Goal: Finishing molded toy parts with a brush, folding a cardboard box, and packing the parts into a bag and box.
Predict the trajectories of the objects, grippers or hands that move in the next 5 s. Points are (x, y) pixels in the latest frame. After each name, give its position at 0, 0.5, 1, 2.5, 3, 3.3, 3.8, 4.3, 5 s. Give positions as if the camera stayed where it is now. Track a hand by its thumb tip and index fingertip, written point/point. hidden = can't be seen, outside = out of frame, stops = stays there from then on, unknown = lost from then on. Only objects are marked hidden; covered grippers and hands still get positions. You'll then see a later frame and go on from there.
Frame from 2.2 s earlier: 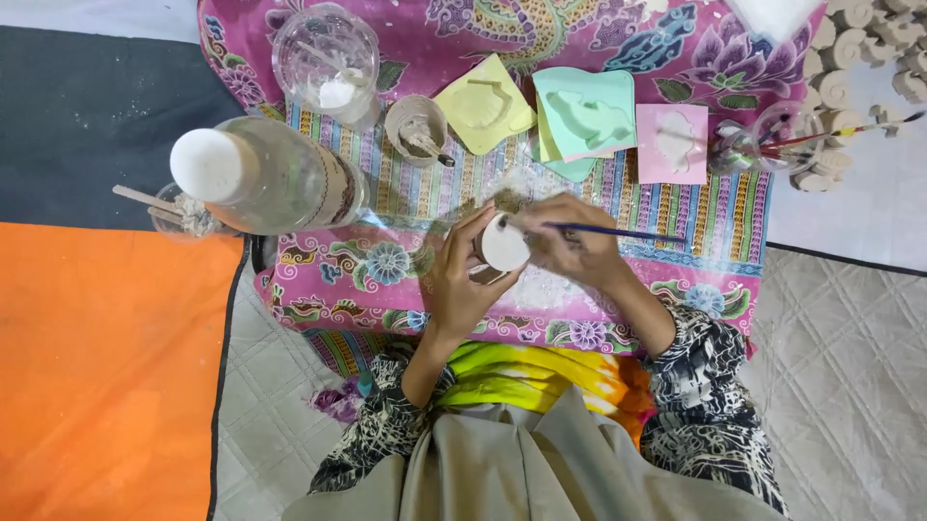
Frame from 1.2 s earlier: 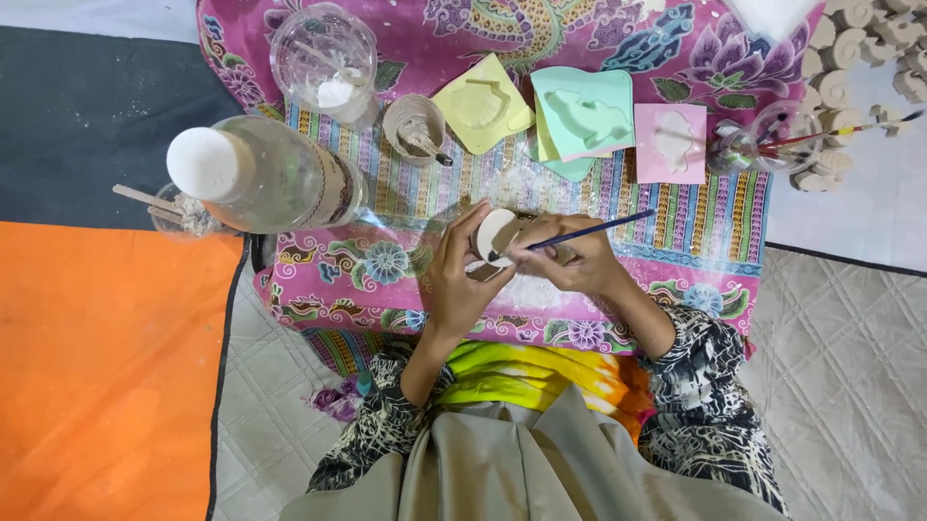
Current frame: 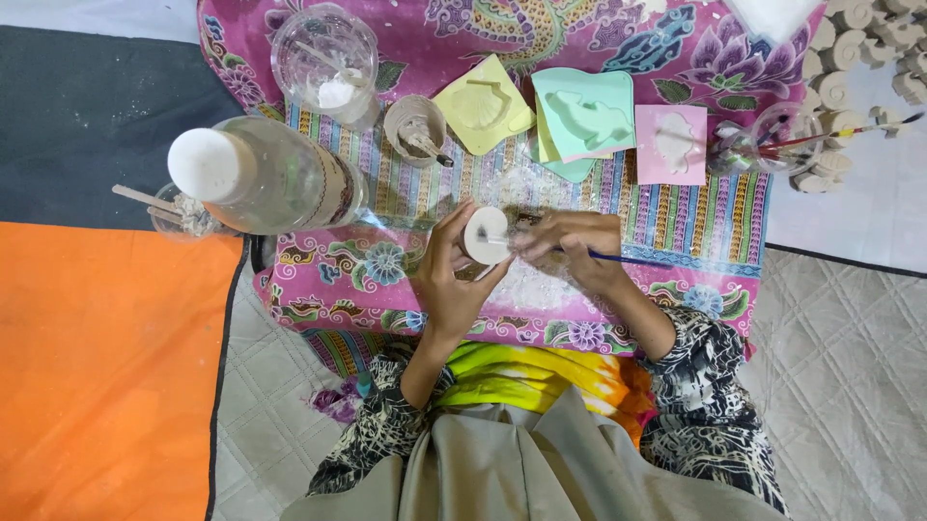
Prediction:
white spiral shell plaster piece: (488, 236) (493, 237) (496, 238) (520, 223) (500, 249) (487, 236) (487, 235) (485, 238) (479, 234)
blue-handled paintbrush: (577, 250) (576, 243) (590, 236) (576, 214) (563, 235) (584, 234) (624, 207) (612, 219) (605, 226)
left hand: (504, 256)/(466, 211) (509, 256)/(471, 211) (511, 256)/(476, 212) (502, 254)/(484, 242) (515, 291)/(486, 208) (499, 279)/(473, 211) (484, 265)/(466, 201) (476, 263)/(474, 201) (460, 251)/(467, 207)
right hand: (568, 237)/(531, 254) (559, 222)/(526, 243) (590, 210)/(542, 231) (524, 232)/(522, 200) (520, 267)/(508, 262) (584, 255)/(583, 156) (590, 216)/(590, 209) (568, 228)/(571, 224) (554, 237)/(560, 233)

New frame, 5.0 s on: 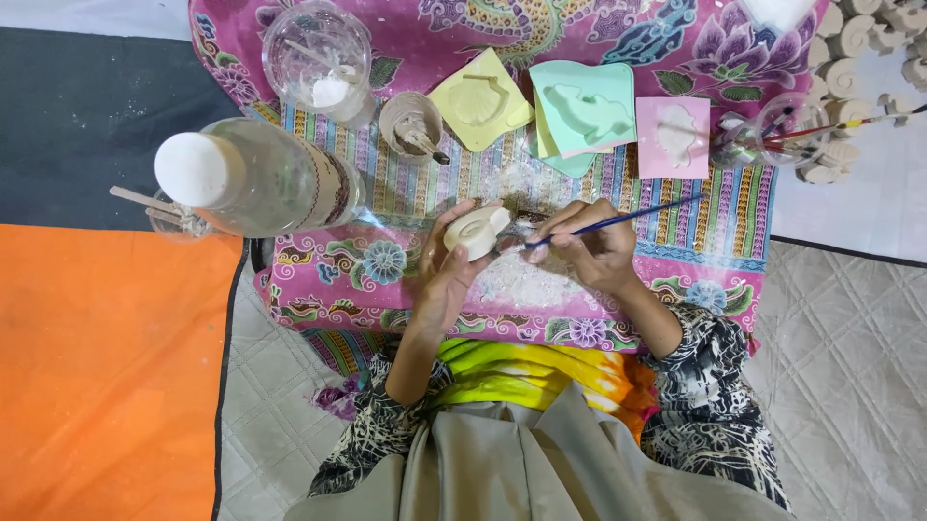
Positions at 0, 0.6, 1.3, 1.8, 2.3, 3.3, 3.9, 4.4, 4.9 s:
white spiral shell plaster piece: (477, 232) (477, 230) (476, 230) (475, 234) (481, 237) (509, 260) (536, 216) (488, 235) (490, 239)
blue-handled paintbrush: (604, 223) (598, 224) (599, 217) (597, 229) (620, 220) (576, 239) (600, 212) (567, 244) (629, 180)
left hand: (457, 250)/(464, 205) (466, 247)/(468, 202) (461, 247)/(467, 204) (451, 248)/(474, 203) (458, 253)/(473, 205) (527, 304)/(500, 223) (483, 247)/(462, 226) (495, 252)/(486, 241) (493, 252)/(487, 238)
right hand: (551, 235)/(558, 231) (554, 237)/(556, 232) (550, 232)/(553, 228) (548, 235)/(550, 232) (567, 217)/(563, 215) (537, 215)/(518, 213) (567, 185)/(551, 190) (549, 230)/(524, 192) (588, 207)/(592, 197)

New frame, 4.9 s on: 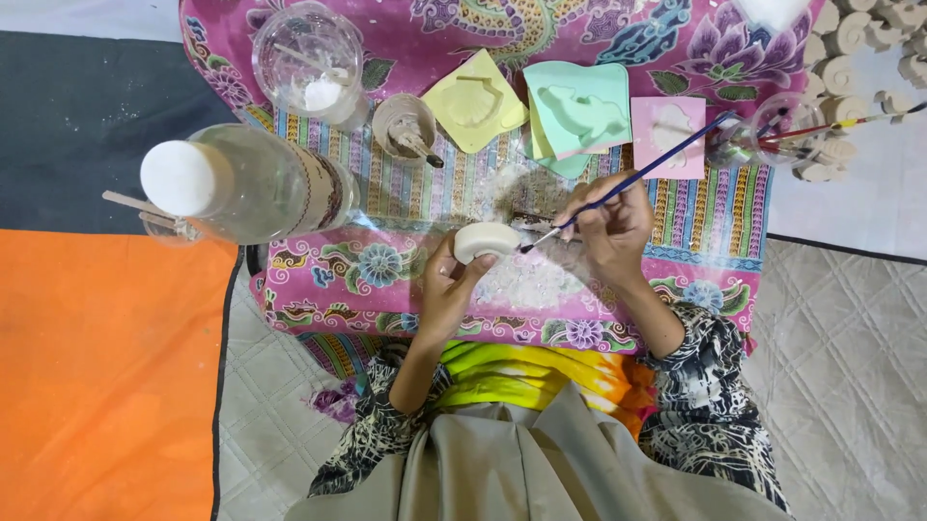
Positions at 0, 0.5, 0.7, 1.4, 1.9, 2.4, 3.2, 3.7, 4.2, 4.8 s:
white spiral shell plaster piece: (487, 242) (495, 248) (497, 248) (502, 256) (498, 258) (507, 263) (503, 258) (498, 263) stops
blue-handled paintbrush: (626, 182) (639, 171) (623, 174) (642, 192) (640, 199) (638, 188) (615, 204) (609, 197) (624, 187) (605, 211)
left hand: (489, 255)/(483, 241) (497, 263)/(489, 249) (500, 263)/(492, 247) (507, 267)/(500, 246) (494, 263)/(496, 241) (500, 271)/(504, 249) (502, 269)/(495, 240) (501, 269)/(497, 248) (497, 267)/(497, 248) (504, 270)/(493, 252)
right hand: (584, 209)/(589, 199) (576, 193)/(586, 187) (574, 203)/(583, 195) (573, 219)/(585, 210) (572, 230)/(587, 220) (572, 212)/(583, 209) (564, 229)/(574, 223) (555, 227)/(563, 222) (567, 210)/(577, 204) (547, 252)/(558, 241)

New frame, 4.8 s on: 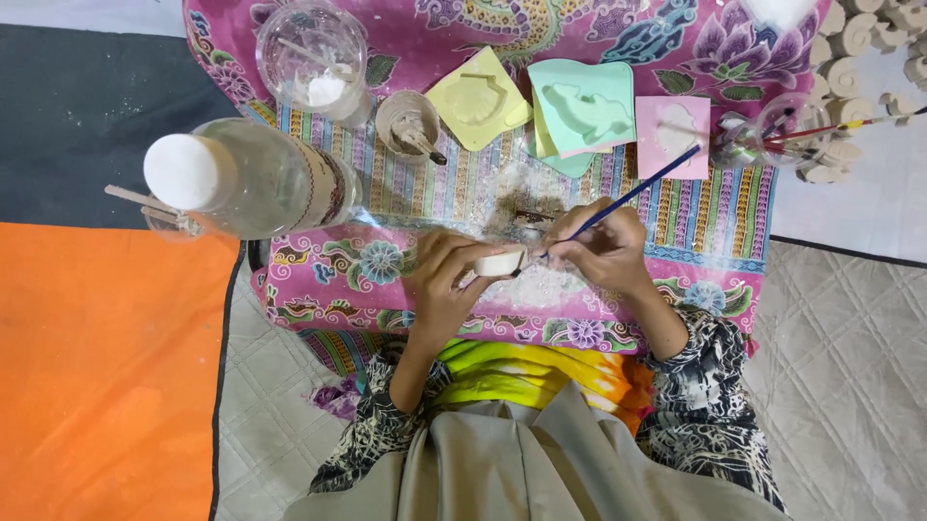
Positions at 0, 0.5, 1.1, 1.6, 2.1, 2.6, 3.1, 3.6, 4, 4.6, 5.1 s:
white spiral shell plaster piece: (500, 263) (496, 265) (494, 267) (499, 260) (506, 238) (487, 245) (487, 241) (495, 243) (496, 241) stops
blue-handled paintbrush: (607, 210) (611, 189) (604, 199) (545, 251) (554, 255) (579, 228) (640, 180) (634, 205) (632, 208) (620, 225) (621, 230)
left hand: (505, 268)/(494, 250) (505, 273)/(483, 240) (517, 271)/(466, 232) (505, 261)/(466, 231) (516, 266)/(463, 200) (489, 256)/(479, 231) (486, 253)/(478, 228) (486, 253)/(484, 228) (484, 251)/(481, 227) (485, 252)/(487, 230) (485, 250)/(491, 227)
right hand: (548, 251)/(560, 240) (555, 221)/(564, 210) (552, 236)/(563, 224) (515, 261)/(506, 231) (510, 257)/(510, 227) (554, 214)/(544, 204) (595, 188)/(592, 186) (578, 220)/(581, 219) (576, 218)/(581, 216) (561, 230)/(566, 229) (561, 232)/(559, 232)

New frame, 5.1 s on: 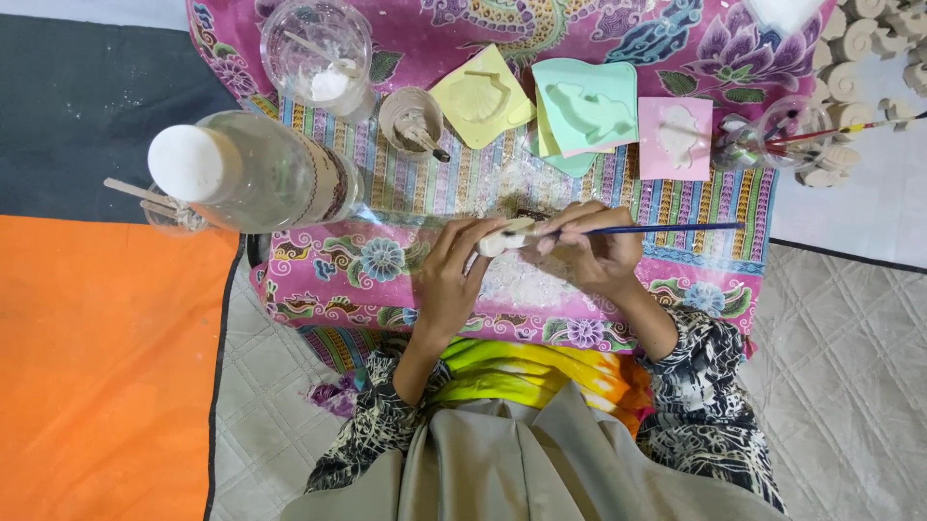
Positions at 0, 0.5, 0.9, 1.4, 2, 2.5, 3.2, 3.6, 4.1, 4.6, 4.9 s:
white spiral shell plaster piece: (505, 237) (510, 241) (513, 241) (485, 227) (493, 233) (501, 241) (499, 238) (500, 229) (496, 228) stops
blue-handled paintbrush: (626, 229) (616, 235) (618, 225) (599, 245) (586, 259) (588, 247) (589, 257) (568, 255) (574, 253) (591, 245) (586, 241)
left hand: (488, 248)/(495, 225) (490, 248)/(501, 225) (488, 252)/(497, 229) (490, 254)/(473, 228) (497, 257)/(482, 232) (506, 265)/(494, 239) (495, 256)/(491, 241) (473, 238)/(491, 234) (459, 232)/(485, 230) (465, 239)/(487, 232) (472, 243)/(482, 233)
right hand: (565, 231)/(563, 230) (557, 236)/(561, 232) (565, 228)/(568, 229) (549, 237)/(553, 236) (523, 244)/(526, 241) (520, 245)/(523, 240) (525, 248)/(532, 241) (510, 259)/(514, 254) (527, 257)/(525, 252) (528, 238)/(533, 235) (533, 244)/(536, 242)

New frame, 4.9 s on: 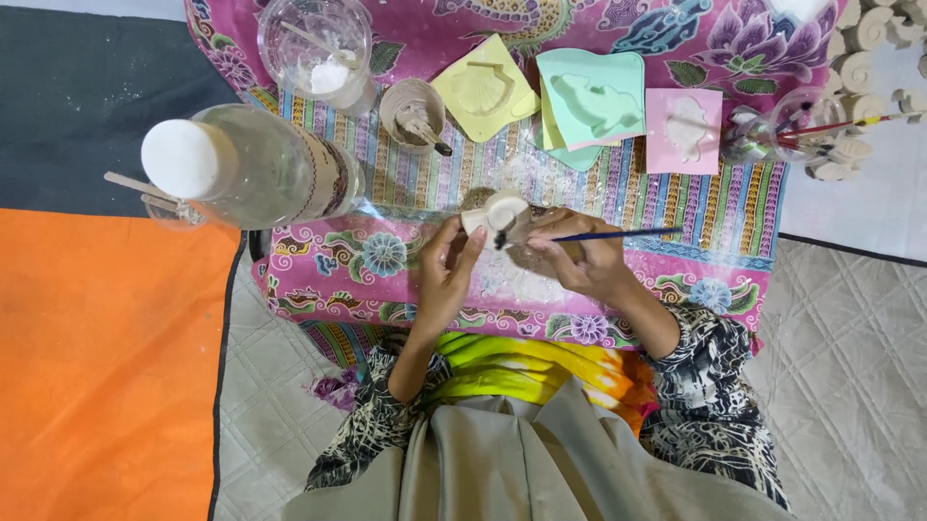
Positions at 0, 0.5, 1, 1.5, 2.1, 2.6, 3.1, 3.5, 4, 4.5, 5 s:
blue-handled paintbrush: (591, 236) (609, 228) (624, 236) (586, 255) (583, 247) (590, 260) (629, 234) (603, 258) (616, 247) (595, 245) (604, 250)
right hand: (536, 239)/(539, 238) (549, 222)/(548, 221) (566, 217)/(566, 215) (529, 247)/(533, 244) (540, 243)/(536, 238) (536, 238)/(533, 231) (568, 230)/(564, 227) (544, 246)/(540, 241) (561, 221)/(565, 220) (543, 223)/(543, 222) (555, 236)/(551, 233)

